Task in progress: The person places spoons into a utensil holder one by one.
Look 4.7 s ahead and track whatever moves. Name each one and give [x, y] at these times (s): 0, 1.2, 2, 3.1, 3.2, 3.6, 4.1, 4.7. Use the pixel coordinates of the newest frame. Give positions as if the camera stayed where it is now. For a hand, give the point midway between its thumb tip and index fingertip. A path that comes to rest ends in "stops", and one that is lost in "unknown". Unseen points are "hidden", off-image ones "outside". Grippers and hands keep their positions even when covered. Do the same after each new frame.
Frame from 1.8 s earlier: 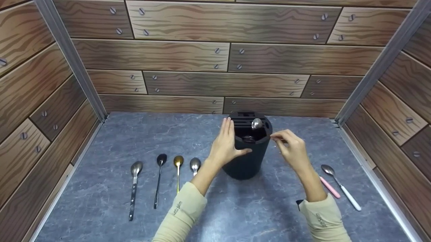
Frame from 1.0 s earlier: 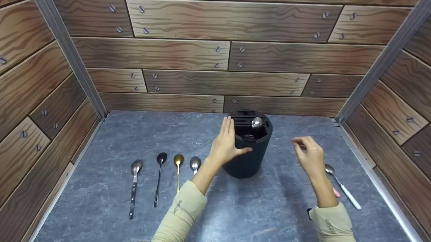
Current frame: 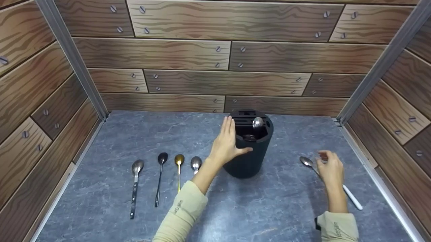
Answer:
pink-handled spoon: [316, 171] [318, 173] [318, 173] [314, 165] [314, 163] [314, 161] [313, 158] [312, 154]
right hand: [321, 157] [323, 176] [322, 176] [320, 169] [320, 168] [320, 166] [320, 162] [318, 158]

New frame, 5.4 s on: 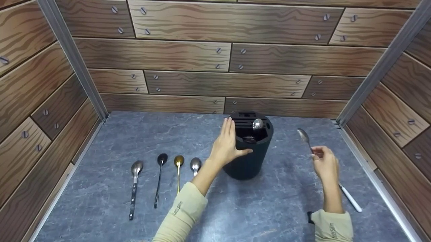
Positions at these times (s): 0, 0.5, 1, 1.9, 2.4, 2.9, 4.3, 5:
pink-handled spoon: [312, 151] [310, 147] [308, 142] [297, 131] [291, 126] [284, 120] [256, 131] [248, 127]
right hand: [316, 153] [315, 150] [313, 144] [301, 136] [294, 131] [287, 126] [267, 138] [276, 140]

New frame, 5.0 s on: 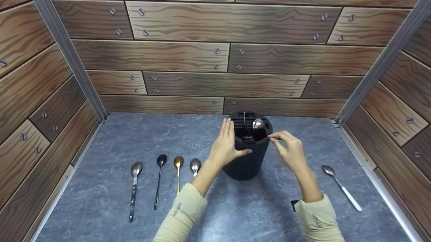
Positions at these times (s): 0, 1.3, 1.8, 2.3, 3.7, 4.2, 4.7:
right hand: [275, 140] [306, 145] [318, 149] [327, 154] [341, 179] [343, 184] [343, 185]

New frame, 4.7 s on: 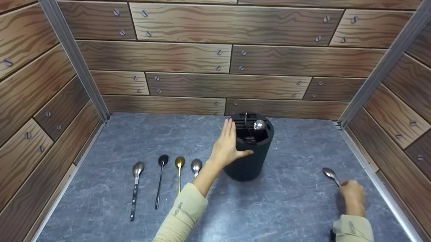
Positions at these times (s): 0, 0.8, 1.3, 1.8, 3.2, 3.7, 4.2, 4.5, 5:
white-handled spoon: [339, 185] [338, 181] [337, 178] [335, 173] [328, 162] [323, 154] [315, 145] [305, 139] [293, 125]
right hand: [344, 187] [343, 182] [343, 181] [338, 175] [332, 163] [327, 156] [318, 146] [309, 140] [296, 130]

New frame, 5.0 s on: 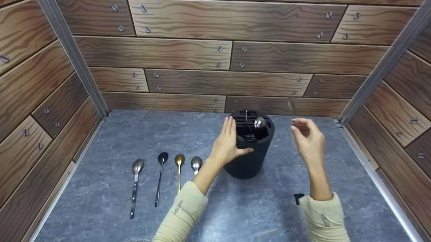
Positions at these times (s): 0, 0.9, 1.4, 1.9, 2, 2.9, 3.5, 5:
white-handled spoon: [294, 123] [269, 123] [262, 133] stops
left hand: [248, 137] [248, 138] [248, 138] [248, 137] [248, 137] [238, 138] [210, 162] [203, 175]
right hand: [297, 127] [273, 127] [278, 131] [272, 126] [270, 124] unknown

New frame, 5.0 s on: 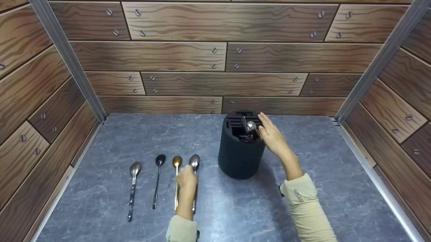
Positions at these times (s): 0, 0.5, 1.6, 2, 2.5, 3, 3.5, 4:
silver spoon with plain dark handle: [195, 180] [195, 173] [201, 150] [204, 139] [210, 125] [219, 120] [222, 121] [233, 134]
left hand: [200, 176] [200, 170] [208, 149] [211, 140] [217, 127] [225, 123] [231, 125] [237, 134]

